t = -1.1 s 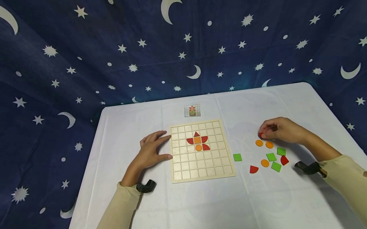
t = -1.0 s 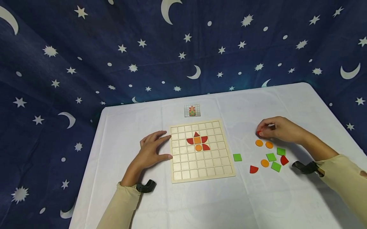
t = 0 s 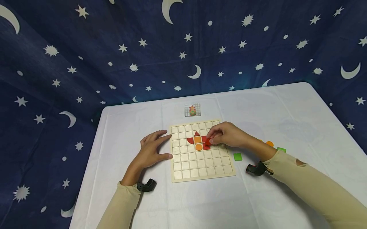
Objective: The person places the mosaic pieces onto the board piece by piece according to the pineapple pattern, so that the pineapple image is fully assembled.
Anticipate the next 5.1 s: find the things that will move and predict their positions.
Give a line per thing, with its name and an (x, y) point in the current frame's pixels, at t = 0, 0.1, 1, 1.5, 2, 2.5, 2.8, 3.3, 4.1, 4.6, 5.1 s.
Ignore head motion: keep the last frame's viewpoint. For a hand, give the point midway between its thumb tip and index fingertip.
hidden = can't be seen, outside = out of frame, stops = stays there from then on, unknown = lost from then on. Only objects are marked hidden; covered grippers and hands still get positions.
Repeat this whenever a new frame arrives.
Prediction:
red quarter-circle piece: (208, 142) (205, 144) (191, 148) stops
green square piece: (237, 156) (237, 156) (237, 156) (237, 156) (237, 156) (237, 156) (237, 156) (237, 156) (237, 156) (233, 149) (209, 152)
right hand: (210, 141) (207, 143) (193, 147) (194, 148) (195, 148) (200, 140) (215, 131) (238, 137) (241, 159) (236, 152) (211, 155)

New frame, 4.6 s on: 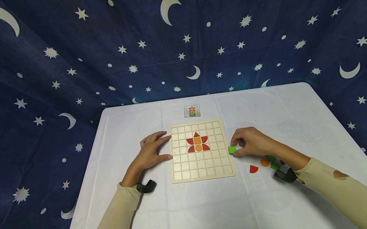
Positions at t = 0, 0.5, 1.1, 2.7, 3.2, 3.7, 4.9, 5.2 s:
green square piece: (232, 149) (209, 153) (199, 155) stops
right hand: (235, 153) (211, 155) (202, 158) (214, 151) (243, 142) (258, 141) (260, 144) (256, 145)

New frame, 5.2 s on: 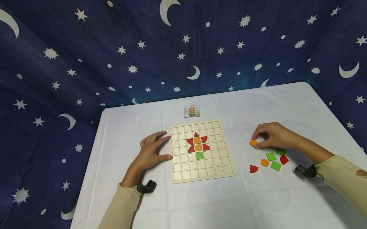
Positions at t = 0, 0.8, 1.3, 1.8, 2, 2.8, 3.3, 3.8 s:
orange circle piece: (253, 143) (228, 147) (213, 151) (208, 154) stops
right hand: (256, 145) (230, 150) (215, 154) (209, 156) (209, 156) (210, 156) (218, 149) (252, 138)

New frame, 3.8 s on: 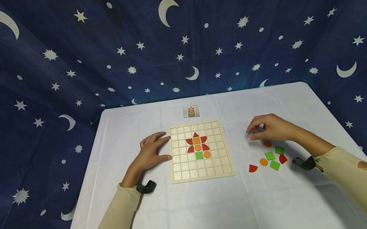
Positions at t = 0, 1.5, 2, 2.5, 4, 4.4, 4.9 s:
orange circle piece: (267, 144) (264, 142) (239, 142) (212, 147) (191, 156) stops
right hand: (250, 138) (266, 143) (241, 142) (214, 147) (193, 157) (196, 155) (224, 150)

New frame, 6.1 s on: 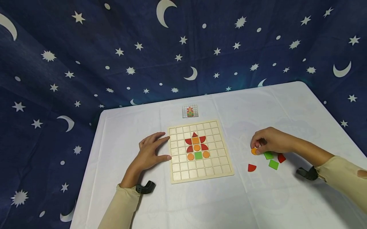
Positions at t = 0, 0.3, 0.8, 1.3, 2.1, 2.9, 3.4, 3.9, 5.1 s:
orange circle piece: (255, 151) (254, 150) (243, 144) (228, 146) (204, 159) (199, 164) stops
right hand: (257, 153) (258, 151) (245, 145) (229, 147) (206, 161) (202, 165) (203, 165) (203, 166) (255, 149)

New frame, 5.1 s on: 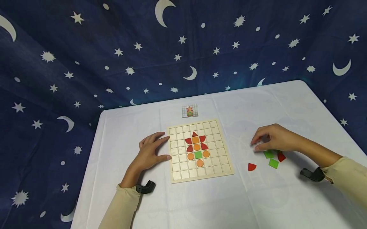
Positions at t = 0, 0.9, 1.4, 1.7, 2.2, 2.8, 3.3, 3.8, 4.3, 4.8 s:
green square piece: hidden (274, 144) (267, 137) (262, 136) (248, 136) (227, 146) (215, 154) (210, 161) stops
right hand: (255, 149) (277, 146) (270, 138) (264, 137) (250, 137) (229, 145) (217, 155) (212, 161) stops

